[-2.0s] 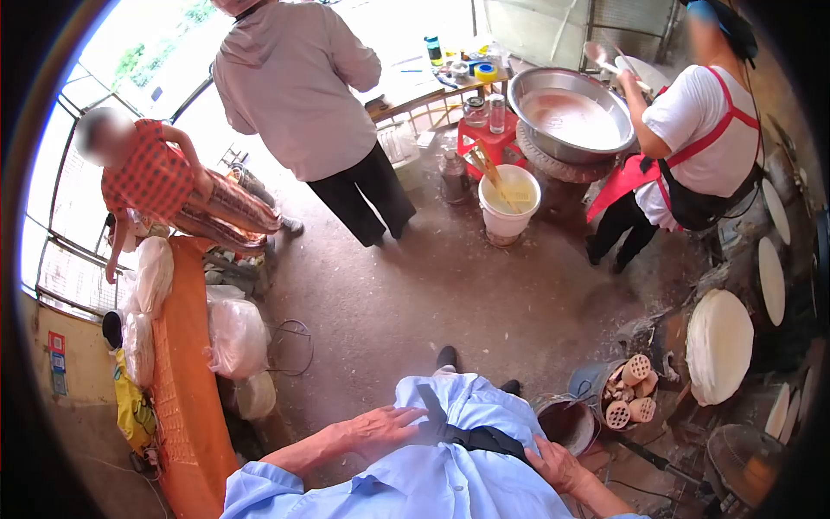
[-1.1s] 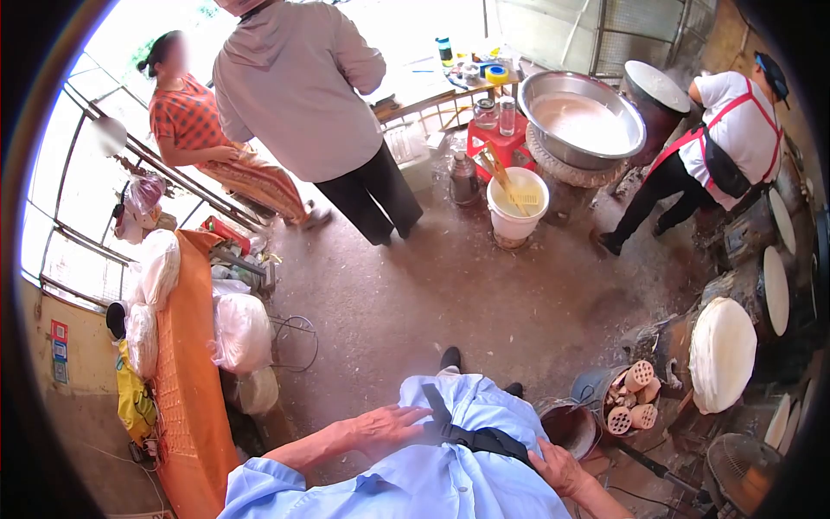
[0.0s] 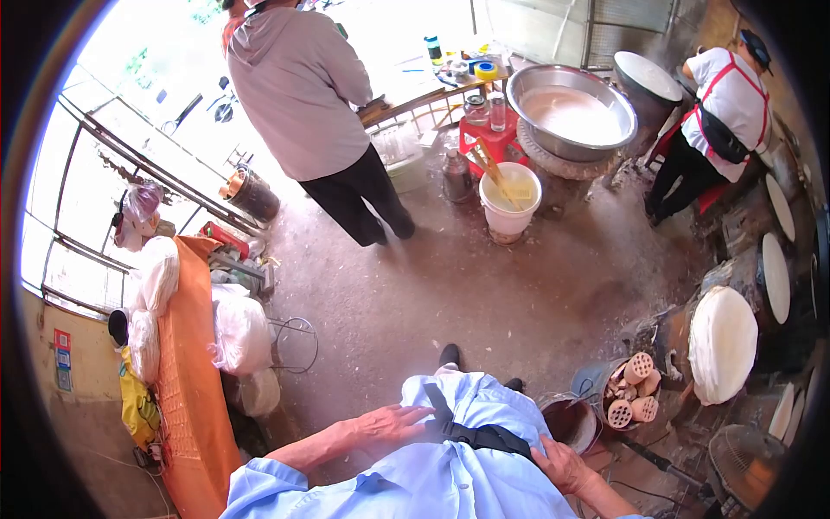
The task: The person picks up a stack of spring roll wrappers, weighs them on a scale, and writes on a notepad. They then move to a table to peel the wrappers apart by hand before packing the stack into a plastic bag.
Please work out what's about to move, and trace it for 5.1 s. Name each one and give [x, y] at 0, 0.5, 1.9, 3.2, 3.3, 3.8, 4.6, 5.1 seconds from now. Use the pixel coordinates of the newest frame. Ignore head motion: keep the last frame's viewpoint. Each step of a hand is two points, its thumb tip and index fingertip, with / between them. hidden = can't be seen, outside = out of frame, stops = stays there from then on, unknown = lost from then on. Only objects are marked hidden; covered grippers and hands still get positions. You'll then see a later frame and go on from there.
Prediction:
stack of round spring roll wrappers: [722, 344] [722, 344] [722, 344] [722, 340] [723, 341] [716, 344] [715, 349] [690, 278]
left hand: [410, 447]/[421, 431] [415, 447]/[425, 433] [522, 320]/[548, 313] [724, 288]/[723, 316] [728, 286]/[727, 313] [722, 278]/[719, 307] [737, 290]/[733, 299] [666, 221]/[666, 227]
right hand: [536, 476]/[532, 450] [539, 476]/[535, 450] [603, 448]/[627, 406] [711, 403]/[693, 399] [711, 414]/[697, 397] [724, 411]/[718, 393] [731, 397]/[723, 394] [742, 307]/[731, 313]

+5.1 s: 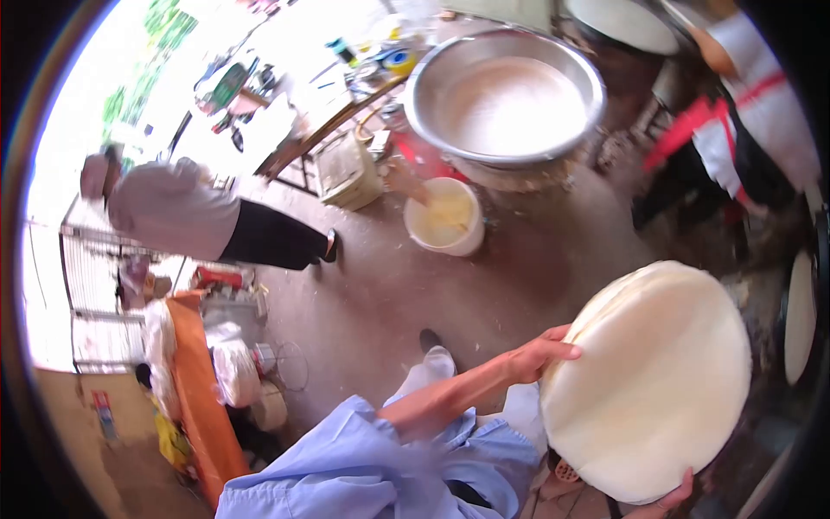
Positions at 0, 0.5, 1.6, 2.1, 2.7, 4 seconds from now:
stack of round spring roll wrappers: [647, 380] [345, 245] [263, 135] [273, 139] stops
left hand: [578, 353]/[599, 334] [269, 265]/[299, 253] [221, 156]/[233, 154] [270, 257]/[274, 259] [245, 211]/[249, 214] [275, 258]/[277, 260]
right hand: [685, 475]/[684, 453] [418, 250]/[436, 242] [269, 105]/[280, 109] [334, 227]/[337, 239] [309, 197]/[316, 202] [334, 87]/[335, 85]

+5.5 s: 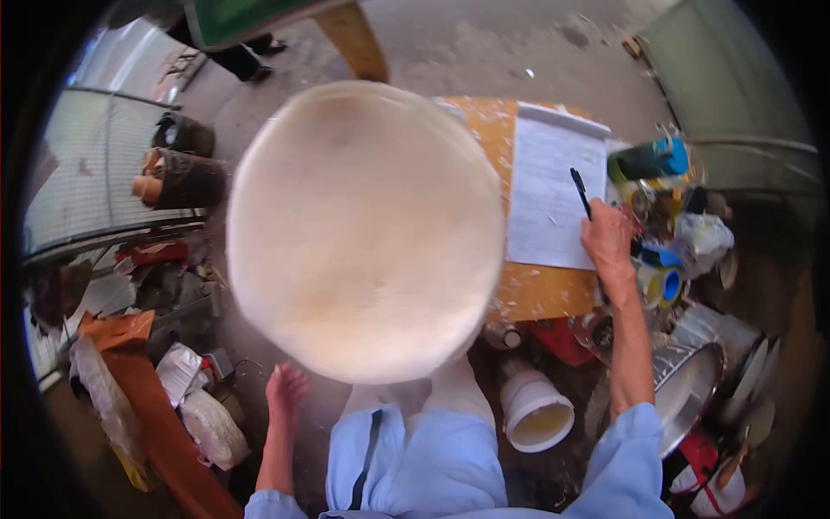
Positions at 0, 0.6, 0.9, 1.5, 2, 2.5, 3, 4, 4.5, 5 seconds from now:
stack of round spring roll wrappers: [367, 231] [362, 229] [348, 248] [285, 436] outside outside outside outside outside outside
left hand: [275, 368]/[290, 366] [219, 256]/[259, 238] [235, 303]/[252, 269] [281, 490]/[270, 466] outside outside outside outside stops
right hand: [587, 219]/[593, 208] [467, 226]/[467, 222] [434, 291]/[448, 251] [284, 481]/[282, 451] outside outside outside outside outside outside

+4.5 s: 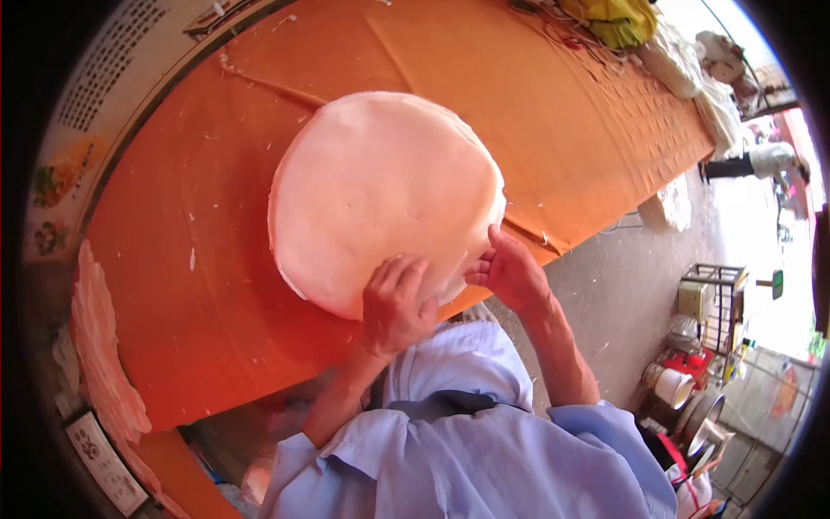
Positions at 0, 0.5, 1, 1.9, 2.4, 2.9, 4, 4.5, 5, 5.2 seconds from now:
thin round spring roll wrapper: hidden [385, 192] [387, 195] [379, 194] [152, 232] [147, 256] [147, 256] [147, 256] [147, 256] hidden
thin round spring roll wrapper: hidden hidden hidden hidden hidden [345, 171] [152, 309] stops
thin round spring roll wrapper: hidden hidden hidden hidden hidden hidden [413, 191] [426, 193] [293, 163] [178, 157]
left hand: [427, 295]/[426, 259] [394, 257]/[390, 255] [423, 283]/[421, 250] [383, 251]/[383, 225] [144, 307]/[133, 302] [316, 241]/[304, 222] [410, 267]/[411, 248] [444, 276]/[437, 245] [242, 176]/[237, 147] [109, 215]/[104, 201]
right hand: [494, 232]/[472, 238] [481, 239]/[463, 235] [467, 241]/[458, 229] [470, 249]/[470, 228] [454, 247]/[464, 221] [468, 238]/[477, 219] [481, 235]/[474, 236] [477, 241]/[471, 236] [465, 246]/[470, 237] [474, 236]/[468, 234]

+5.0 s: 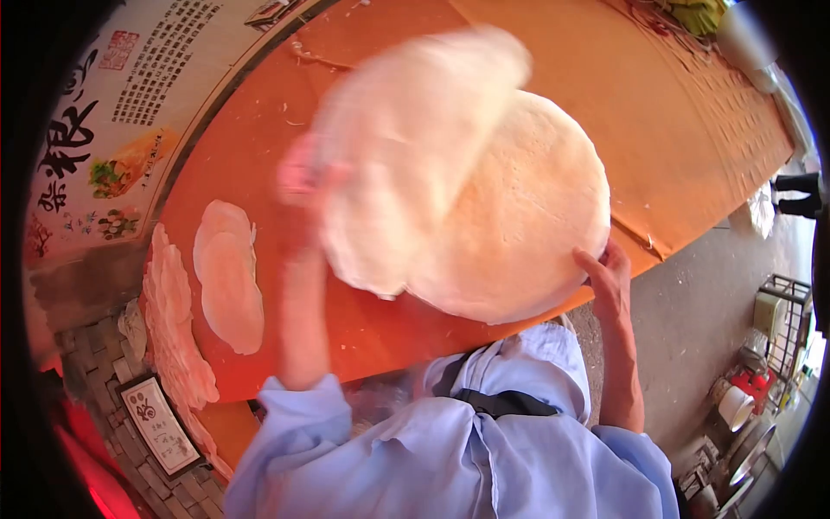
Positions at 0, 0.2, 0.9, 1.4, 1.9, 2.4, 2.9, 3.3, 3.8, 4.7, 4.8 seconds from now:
thin round spring roll wrapper: [409, 156] [260, 145] [229, 205] stops
thin round spring roll wrapper: hidden hidden [496, 196] [454, 184] [271, 238] [281, 222] stops
thin round spring roll wrapper: hidden hidden hidden hidden hidden [478, 197] [464, 177] [246, 106] [267, 126] stops
thin round spring roll wrapper: hidden hidden hidden hidden hidden hidden hidden hidden [487, 196] [278, 298] [274, 297]
left hand: [344, 167]/[335, 135] [184, 205]/[177, 191] [529, 259]/[535, 241] [497, 223]/[493, 212] [256, 299]/[246, 294] [523, 253]/[526, 236] [452, 188]/[460, 177] [184, 174]/[187, 166] [529, 258]/[532, 236] [283, 361]/[281, 358] [308, 353]/[301, 350]
right hand: [580, 249]/[582, 238] [591, 240]/[582, 236] [582, 239]/[578, 231] [570, 254]/[578, 239] [591, 236]/[580, 235] [585, 236]/[578, 234] [574, 255]/[576, 238] [579, 245]/[574, 239] [583, 233]/[570, 237] [577, 247]/[572, 240] [593, 240]/[576, 237]

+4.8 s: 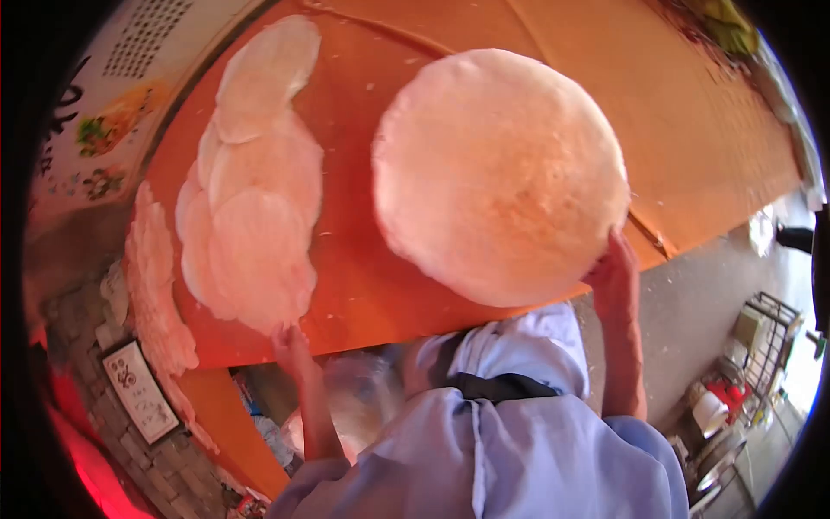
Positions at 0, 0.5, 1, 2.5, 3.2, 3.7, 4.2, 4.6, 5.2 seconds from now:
thin round spring roll wrapper: [259, 259] [250, 275] [250, 275] [250, 275] [250, 275] [250, 275] [250, 275] [250, 275] hidden
thin round spring roll wrapper: hidden [503, 166] [325, 123] [300, 201] [300, 201] [300, 201] [300, 201] [300, 201] hidden
thin round spring roll wrapper: hidden hidden hidden [505, 166] [484, 151] [363, 88] [189, 135] stops
thin round spring roll wrapper: hidden hidden hidden hidden hidden hidden hidden [493, 153] [291, 160]
left hand: [293, 322]/[285, 318] [545, 237]/[548, 218] [232, 171]/[230, 137] [540, 231]/[546, 215] [557, 234]/[557, 207] [249, 102]/[258, 86] [269, 169]/[273, 162] [541, 219]/[548, 210] [231, 240]/[222, 222]
right hand: [614, 230]/[595, 224] [597, 231]/[590, 224] [583, 242]/[586, 228] [593, 220]/[581, 222] [565, 232]/[581, 210] [569, 235]/[580, 212] [581, 220]/[580, 208] [594, 216]/[578, 208] [574, 240]/[586, 218]

